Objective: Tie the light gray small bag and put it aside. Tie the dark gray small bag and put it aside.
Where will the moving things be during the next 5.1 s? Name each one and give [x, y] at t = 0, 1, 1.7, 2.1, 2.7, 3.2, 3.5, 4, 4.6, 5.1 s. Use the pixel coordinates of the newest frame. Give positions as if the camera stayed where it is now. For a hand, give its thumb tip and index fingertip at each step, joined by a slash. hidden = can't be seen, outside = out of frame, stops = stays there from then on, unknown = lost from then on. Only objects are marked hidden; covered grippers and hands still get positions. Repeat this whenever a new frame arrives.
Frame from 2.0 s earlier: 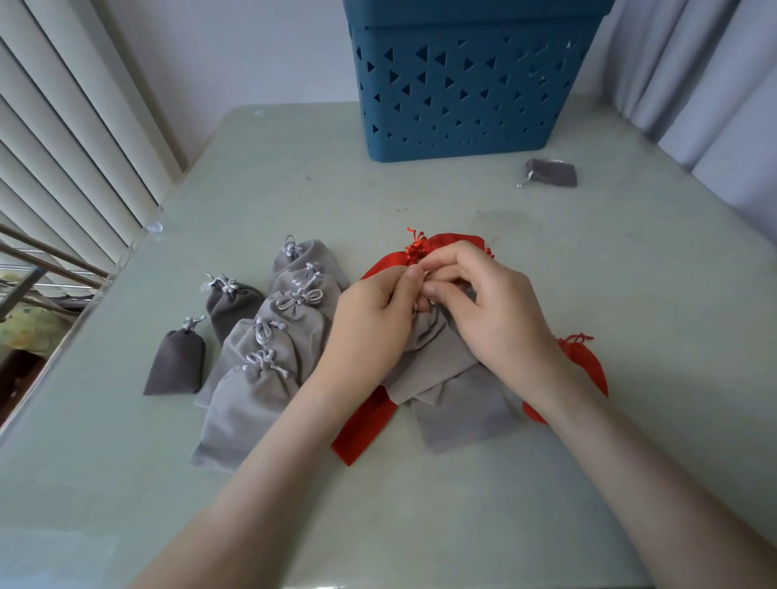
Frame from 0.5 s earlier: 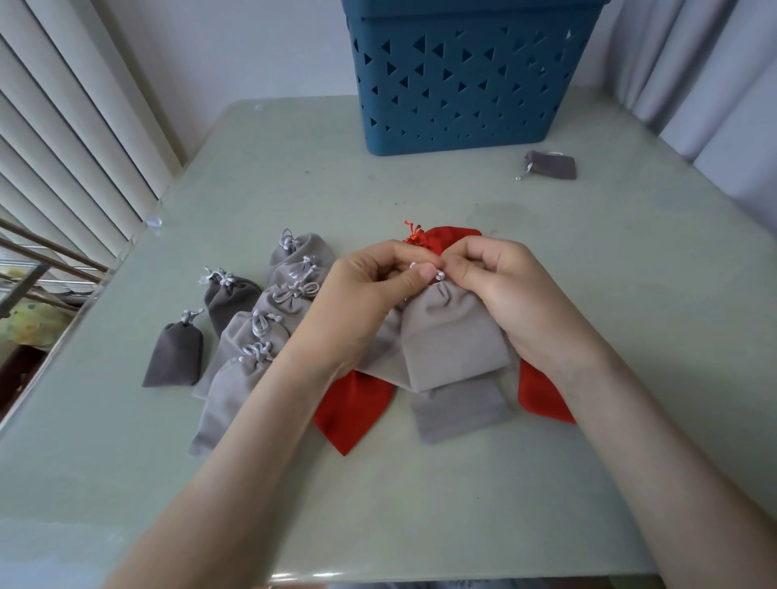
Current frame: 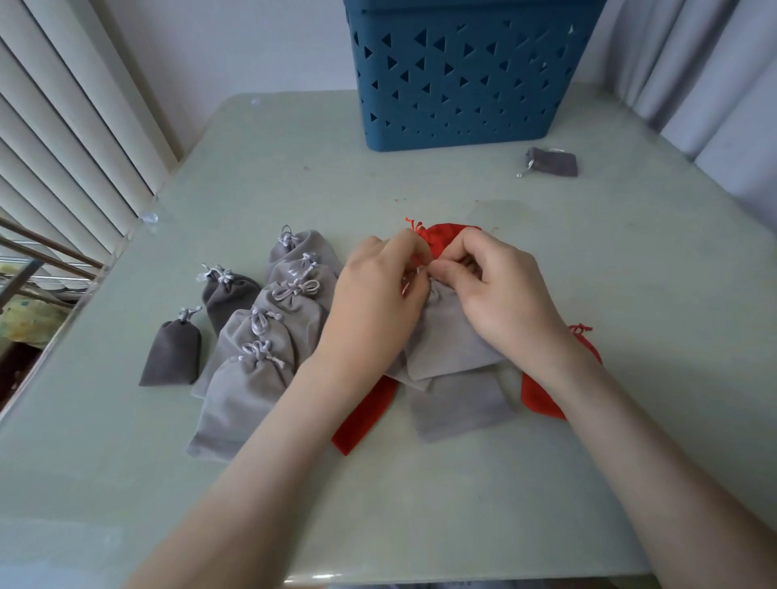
light gray drawstring bag: [447, 330] [439, 306] [443, 314] [450, 336] stops
small dark gray drawstring bag: [554, 162] [554, 162] [554, 162] [554, 162] [537, 161] [525, 154] [515, 148] [456, 254] [443, 264] [442, 301]
left hand: [414, 272]/[422, 259] [402, 242]/[392, 254] [400, 264]/[392, 271] [437, 176]/[451, 172] [499, 171]/[510, 180] [504, 165]/[502, 180] [496, 137]/[487, 159] [421, 191]/[445, 218] [379, 221]/[415, 229] [405, 237]/[436, 258]
right hand: [429, 262]/[435, 272] [453, 240]/[445, 251] [452, 259]/[444, 262] [511, 206]/[500, 198] [536, 169]/[530, 164] [545, 155]/[530, 153] [520, 134]/[528, 128] [469, 200]/[455, 201] [493, 192]/[463, 212] [456, 239]/[445, 217]

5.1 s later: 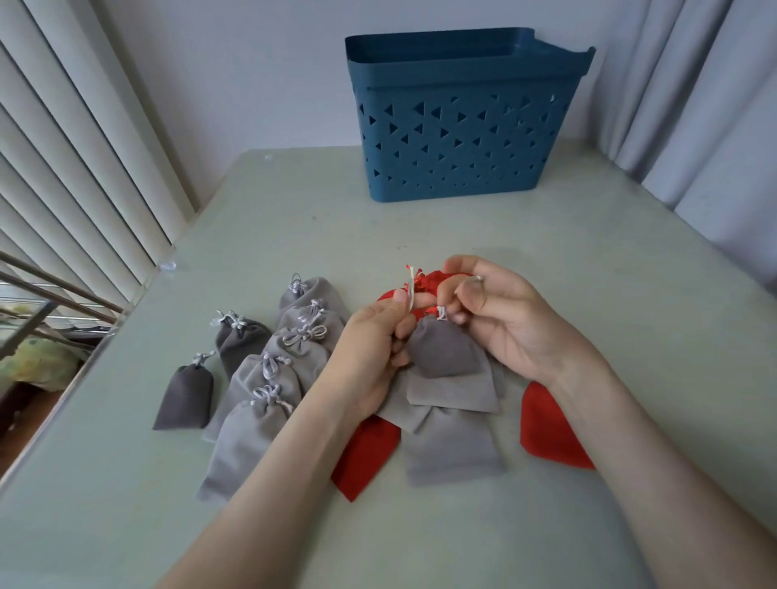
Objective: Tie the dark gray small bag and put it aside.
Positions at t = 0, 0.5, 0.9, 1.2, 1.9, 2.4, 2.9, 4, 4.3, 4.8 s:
small dark gray drawstring bag: [442, 347] [445, 350] [447, 355] [439, 353] [460, 345] [454, 360] [445, 355] [448, 328] [425, 349] [417, 337]
left hand: [407, 287]/[435, 307] [412, 296]/[417, 325] [434, 295]/[431, 332] [413, 290]/[420, 325] [421, 291]/[433, 290] [407, 291]/[403, 298] [405, 289]/[411, 294] [400, 275]/[401, 304] [413, 279]/[415, 287] [418, 283]/[420, 293]
right hand: [453, 291]/[443, 270] [419, 306]/[415, 282] [420, 307]/[418, 297] [418, 311]/[419, 294] [446, 296]/[449, 248] [434, 285]/[406, 285] [427, 299]/[411, 293] [488, 250]/[492, 241] [418, 303]/[407, 307] [427, 296]/[426, 301]

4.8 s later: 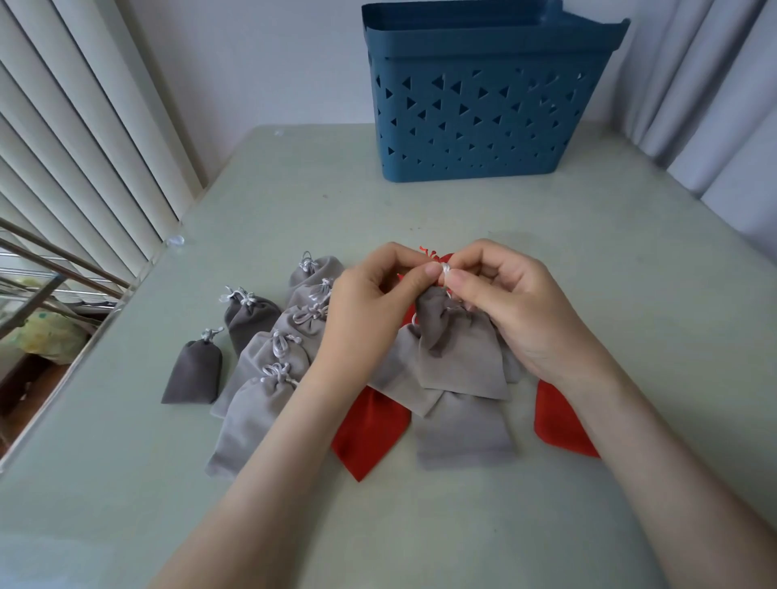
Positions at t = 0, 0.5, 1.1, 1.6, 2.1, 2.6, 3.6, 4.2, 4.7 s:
small dark gray drawstring bag: [433, 318] [446, 319] [438, 308] [438, 335] [437, 334] [438, 334] [431, 334] [439, 341] [440, 344]
left hand: [436, 263]/[437, 273] [445, 265]/[450, 292] [422, 256]/[439, 268] [432, 280]/[443, 285] [421, 282]/[436, 284] [431, 277]/[437, 282] [424, 276]/[431, 275] [441, 284]/[451, 267] [449, 280]/[452, 287]
right hand: [445, 276]/[444, 281] [440, 267]/[442, 262] [451, 265]/[432, 258] [461, 263]/[465, 287] [445, 277]/[432, 293] [448, 263]/[427, 268] [448, 286]/[424, 287] [449, 278]/[441, 267] [446, 285]/[439, 287]

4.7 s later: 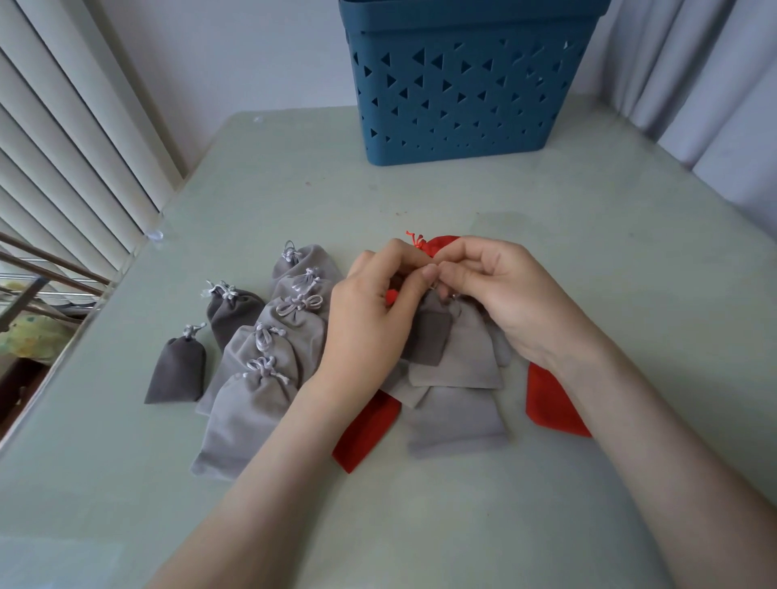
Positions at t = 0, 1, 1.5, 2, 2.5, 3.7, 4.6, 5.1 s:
small dark gray drawstring bag: [427, 330] [420, 329] [420, 323] [425, 316] [433, 313] [447, 328] [453, 325] [466, 326]
left hand: [434, 264]/[436, 271] [426, 273]/[438, 279] [414, 256]/[421, 260] [418, 252]/[430, 255] [428, 244]/[436, 250] [431, 265]/[441, 267] [421, 278]/[426, 274] [428, 271]/[433, 266]
right hand: [432, 269]/[424, 272] [441, 254]/[434, 261] [421, 275]/[413, 284] [427, 265]/[433, 280] [443, 243]/[425, 271] [432, 274]/[441, 281] [439, 273]/[425, 275] [433, 271]/[420, 266]

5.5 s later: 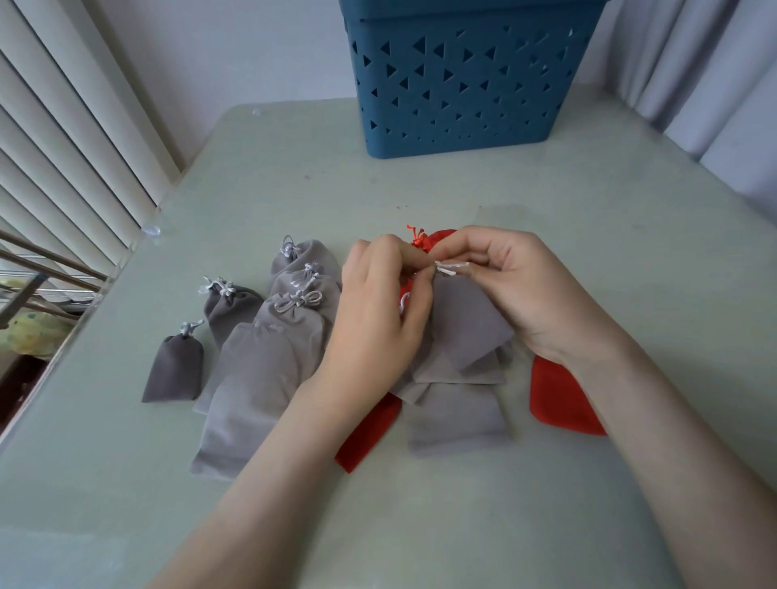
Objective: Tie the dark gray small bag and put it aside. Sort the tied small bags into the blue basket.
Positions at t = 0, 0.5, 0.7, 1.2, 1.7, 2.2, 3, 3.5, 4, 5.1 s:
small dark gray drawstring bag: [469, 321] [442, 314] [438, 318] [442, 306] [445, 299] [453, 300] [423, 280] [236, 276] [240, 280] [306, 118]
small dark gray drawstring bag: [174, 369] [174, 369] [174, 369] [174, 369] [174, 369] [174, 369] [174, 369] [194, 364] [164, 319] [269, 101]
dark gray drawstring bag: [231, 312] [231, 312] [231, 312] [231, 312] [231, 312] [231, 312] [231, 312] [231, 312] [217, 294] [286, 110]
left hand: [423, 265]/[423, 264] [413, 257]/[416, 261] [409, 265]/[403, 278] [413, 273]/[411, 268] [413, 264]/[413, 275] [420, 264]/[413, 272] [357, 268]/[380, 247] [206, 344]/[163, 341] [186, 317]/[166, 322] [290, 98]/[327, 96]
right hand: [435, 265]/[425, 264] [432, 260]/[425, 263] [437, 265]/[435, 272] [445, 261]/[447, 264] [454, 227]/[449, 255] [439, 268]/[424, 255] [428, 254]/[405, 241] [255, 277]/[242, 241] [225, 297]/[237, 273] [302, 108]/[304, 81]

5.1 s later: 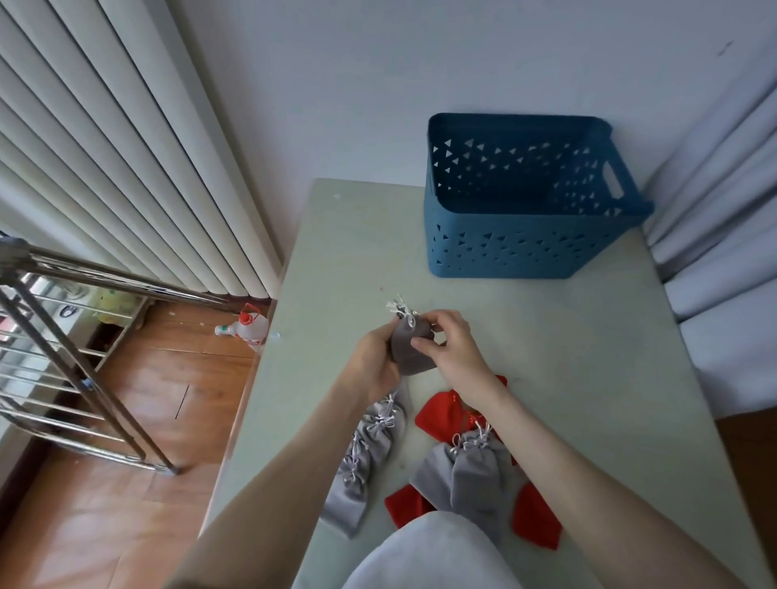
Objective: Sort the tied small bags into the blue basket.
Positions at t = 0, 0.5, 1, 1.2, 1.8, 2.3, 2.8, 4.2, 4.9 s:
small dark gray drawstring bag: [413, 346] [416, 327] [423, 320] [428, 316] [450, 288] [480, 251] [493, 228] [453, 263] hidden
small dark gray drawstring bag: [396, 349] [396, 347] [414, 341] [411, 338] [450, 304] [481, 263] [494, 231] [451, 267] hidden
dark gray drawstring bag: [404, 352] [408, 351] [411, 328] [408, 318] [450, 275] [482, 238] [501, 212] [455, 252] hidden
blue plastic basket: [526, 200] [526, 200] [526, 200] [526, 200] [526, 200] [526, 200] [520, 200] [545, 198] [518, 206]
left hand: [401, 321]/[427, 330] [403, 326]/[418, 325] [408, 294]/[432, 308] [401, 293]/[431, 309] [434, 256]/[463, 280] [473, 223]/[479, 251] [451, 188]/[434, 183] [451, 254]/[446, 215] [435, 266]/[438, 276]
right hand: [411, 340]/[414, 323] [420, 325]/[422, 324] [428, 315]/[431, 300] [432, 313]/[430, 305] [445, 289]/[448, 271] [475, 255]/[474, 239] [497, 236]/[500, 213] [474, 267]/[476, 247] [483, 304]/[479, 266]

